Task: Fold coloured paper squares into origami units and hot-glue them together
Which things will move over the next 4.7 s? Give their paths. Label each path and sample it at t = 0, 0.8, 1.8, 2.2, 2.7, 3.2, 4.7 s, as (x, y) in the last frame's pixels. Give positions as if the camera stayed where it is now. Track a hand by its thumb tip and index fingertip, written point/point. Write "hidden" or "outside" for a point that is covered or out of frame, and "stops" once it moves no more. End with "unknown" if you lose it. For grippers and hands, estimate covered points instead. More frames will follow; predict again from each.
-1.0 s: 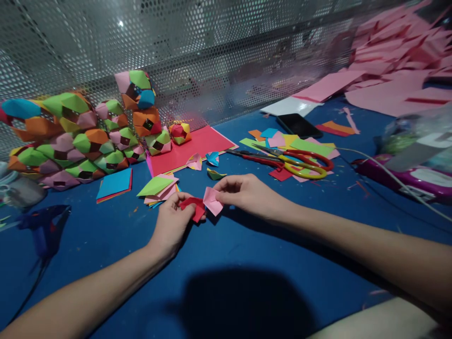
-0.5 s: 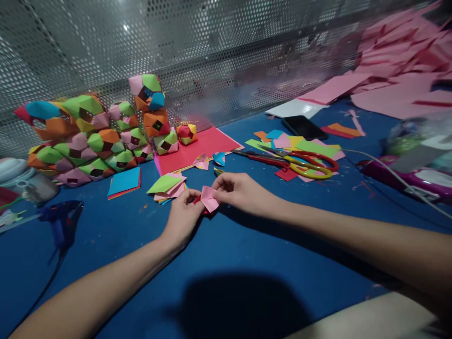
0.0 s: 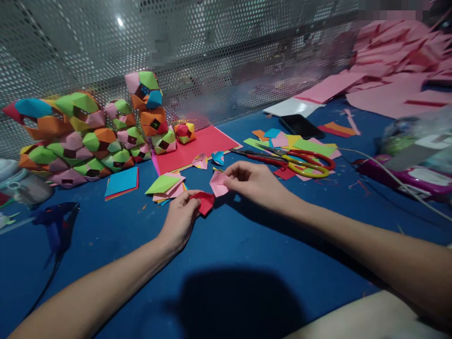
pink folded paper unit: (219, 184) (209, 196) (207, 199) (205, 204) (203, 211) (200, 218) hidden
left hand: (203, 201)/(204, 194) (204, 198)/(199, 193) (205, 200)/(201, 196) (202, 206)/(200, 201) (203, 207)/(200, 201) (201, 206)/(198, 201) (204, 205)/(201, 204)
right hand: (222, 181)/(223, 182) (207, 199)/(208, 198) (213, 196)/(215, 202) (210, 202)/(212, 204) (208, 203)/(210, 208) (208, 195)/(207, 200) (206, 208)/(207, 208)

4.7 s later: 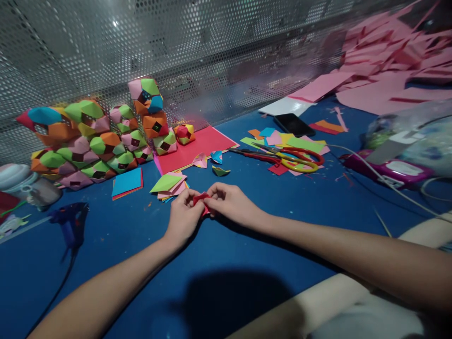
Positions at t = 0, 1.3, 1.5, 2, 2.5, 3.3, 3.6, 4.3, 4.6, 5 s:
pink folded paper unit: hidden (208, 217) (202, 192) (204, 196) (206, 200) (204, 201) (211, 201) (199, 197) stops
left hand: (206, 200)/(203, 200) (206, 205)/(203, 204) (200, 197)/(194, 199) (201, 198)/(201, 194) (200, 198)/(198, 196) (205, 200)/(200, 203) (204, 200)/(200, 203) stops
right hand: (207, 203)/(209, 202) (208, 200)/(209, 202) (206, 201)/(209, 197) (209, 197)/(212, 201) (211, 184)/(212, 193) (208, 189)/(207, 199) (210, 186)/(208, 196) (206, 196)/(204, 199) (207, 196)/(207, 202) (206, 197)/(208, 204)

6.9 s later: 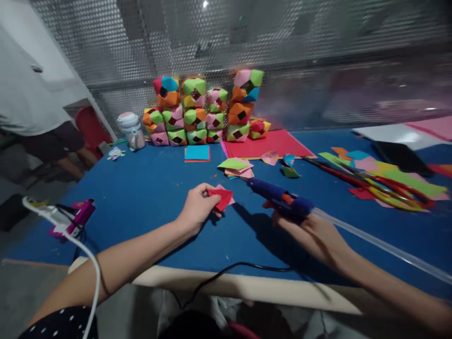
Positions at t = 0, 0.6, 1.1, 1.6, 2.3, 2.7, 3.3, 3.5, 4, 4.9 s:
red folded paper unit: (222, 198) (230, 212) (229, 208) (229, 208) (229, 208) (228, 210) (229, 209) (229, 209) (229, 212) (230, 207)
pink folded paper unit: (227, 198) (234, 213) (229, 198) (229, 198) (230, 198) (231, 200) (229, 199) (229, 198) (232, 201) (235, 208)
blue hot glue gun: (282, 201) (278, 209) (274, 217) (266, 217) (268, 219) (264, 221) (268, 219) (268, 218) (266, 221) (273, 204)
left hand: (222, 198)/(220, 195) (228, 214)/(226, 209) (227, 206)/(227, 204) (232, 204)/(229, 205) stops

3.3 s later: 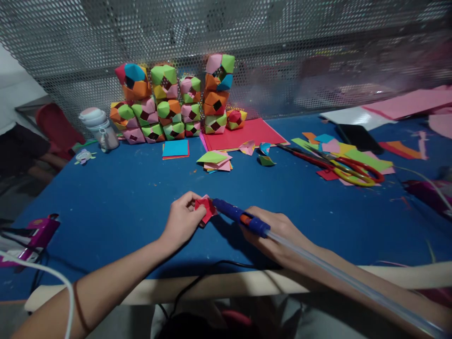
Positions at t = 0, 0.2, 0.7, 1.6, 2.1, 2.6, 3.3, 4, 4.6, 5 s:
red folded paper unit: (206, 209) (206, 209) (207, 212) (206, 208) (208, 210) (224, 228) (226, 229) (226, 234) (227, 235) (227, 247)
pink folded paper unit: (206, 199) (206, 198) (208, 201) (212, 208) (215, 212) (224, 213) (220, 225) (217, 237) stops
blue hot glue gun: (242, 218) (242, 217) (240, 220) (247, 200) (250, 191) (259, 192) stops
left hand: (205, 207)/(204, 208) (205, 207)/(204, 208) (206, 208)/(206, 208) (208, 205)/(205, 205) (211, 208)/(207, 208) (227, 221)/(222, 220) (221, 217)/(221, 220) (225, 217)/(221, 224) (226, 224)/(222, 226) (222, 238)/(224, 238)

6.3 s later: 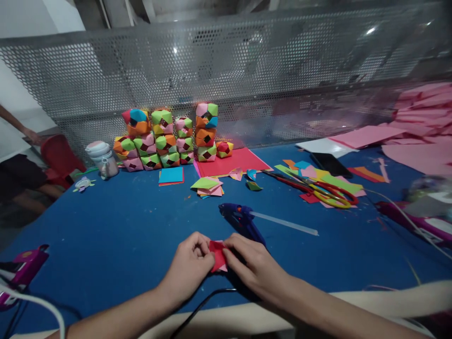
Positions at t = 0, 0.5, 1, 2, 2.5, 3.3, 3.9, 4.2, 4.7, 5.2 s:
red folded paper unit: (217, 256) (207, 250) (202, 240) (205, 241) (204, 241) (201, 237) (203, 241) stops
pink folded paper unit: (222, 267) (212, 259) (207, 248) (209, 248) (204, 248) (202, 245) (208, 248) stops
blue hot glue gun: (239, 218) (239, 218) (240, 219) (237, 220) (242, 219) (237, 251) stops
left hand: (213, 256)/(207, 254) (207, 251)/(211, 241) (203, 238)/(205, 228) (205, 237)/(208, 226) (204, 239)/(207, 234) (204, 234)/(198, 231) (205, 235)/(200, 235) stops
right hand: (226, 250)/(222, 258) (231, 258)/(224, 253) (251, 233)/(253, 227) (239, 231)/(241, 231) (241, 229)/(240, 230) (241, 263)/(236, 256) (238, 263)/(233, 256) (239, 263)/(234, 257) stops

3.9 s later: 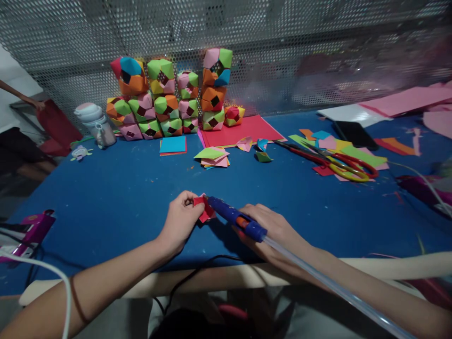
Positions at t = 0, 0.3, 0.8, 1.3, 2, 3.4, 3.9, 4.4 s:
pink folded paper unit: (208, 216) (208, 215) (208, 216) (208, 217) (207, 217) (210, 218) (210, 215) (216, 220)
blue hot glue gun: (239, 219) (239, 219) (239, 220) (240, 221) (240, 221) (244, 215) (249, 186) (248, 189)
right hand: (240, 230)/(235, 223) (240, 229)/(235, 224) (241, 230)/(237, 226) (241, 229)/(239, 226) (243, 230)/(241, 228) (242, 224)/(247, 228) (243, 195)/(247, 199) (245, 222)/(247, 224)

